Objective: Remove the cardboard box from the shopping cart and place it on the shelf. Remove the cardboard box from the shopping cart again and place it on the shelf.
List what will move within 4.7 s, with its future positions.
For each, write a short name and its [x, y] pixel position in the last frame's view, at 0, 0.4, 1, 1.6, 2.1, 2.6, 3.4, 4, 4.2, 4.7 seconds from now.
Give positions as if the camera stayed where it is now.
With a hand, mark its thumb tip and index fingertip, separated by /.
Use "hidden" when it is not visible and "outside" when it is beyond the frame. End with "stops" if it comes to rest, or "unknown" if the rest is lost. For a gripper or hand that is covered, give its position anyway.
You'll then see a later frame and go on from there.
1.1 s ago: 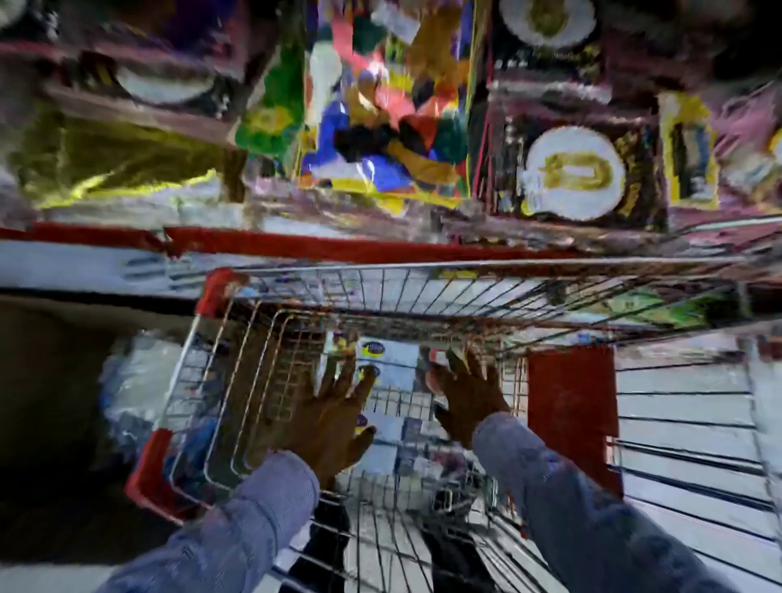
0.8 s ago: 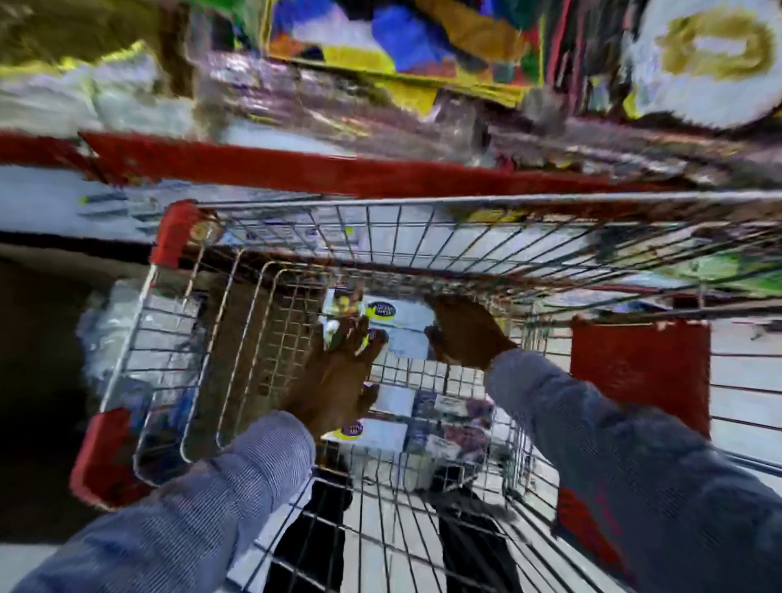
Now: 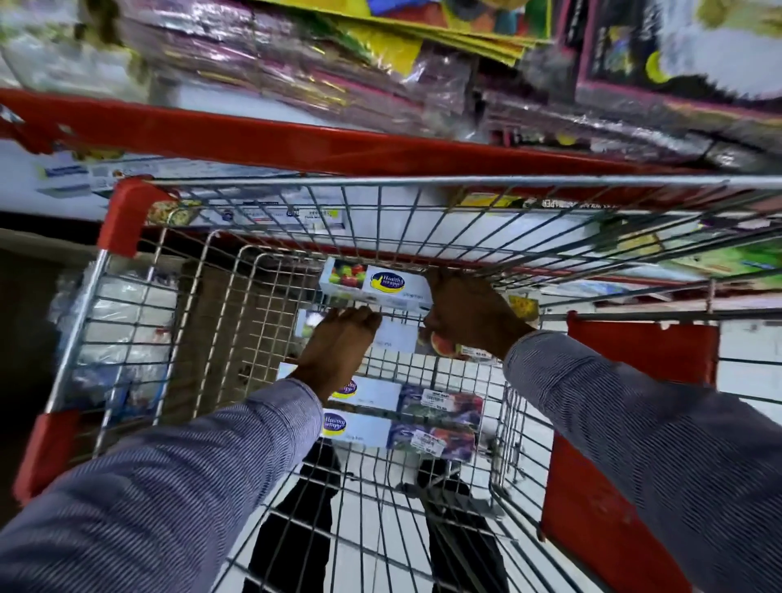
light blue food wrap box: [397, 336] [376, 369] hidden hidden hidden hidden hidden hidden hidden hidden
left hand: [340, 357]/[365, 322] [297, 407]/[328, 348] unknown
right hand: [438, 321]/[437, 279] [445, 315]/[442, 248] unknown

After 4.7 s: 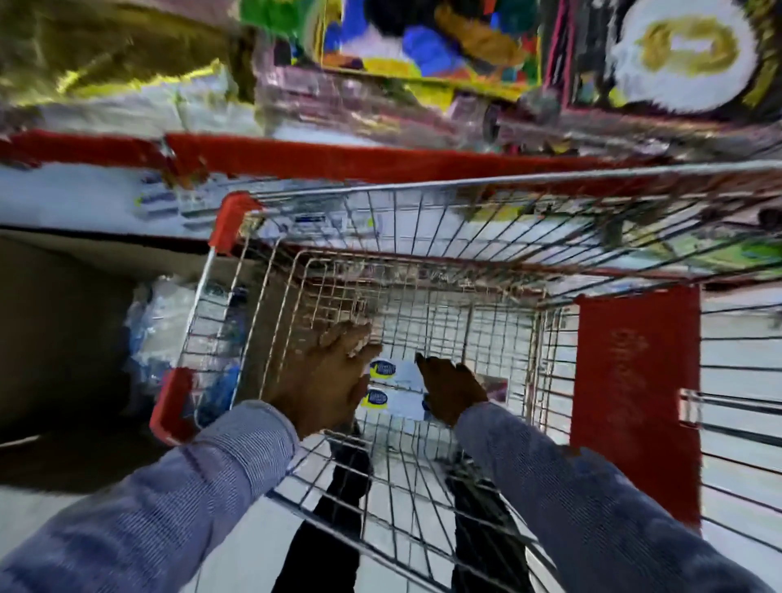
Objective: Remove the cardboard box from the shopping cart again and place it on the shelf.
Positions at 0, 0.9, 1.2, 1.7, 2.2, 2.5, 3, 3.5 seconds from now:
light blue and purple wrap box: [419, 377] [487, 294] outside hidden hidden hidden hidden hidden
light blue and purple wrap box: [413, 405] [415, 383] [453, 273] hidden hidden hidden hidden hidden
left hand: [362, 381]/[371, 355] [392, 398]/[402, 349] [407, 337]/[420, 217] unknown
right hand: [428, 393]/[422, 350] [490, 314]/[489, 263] outside unknown

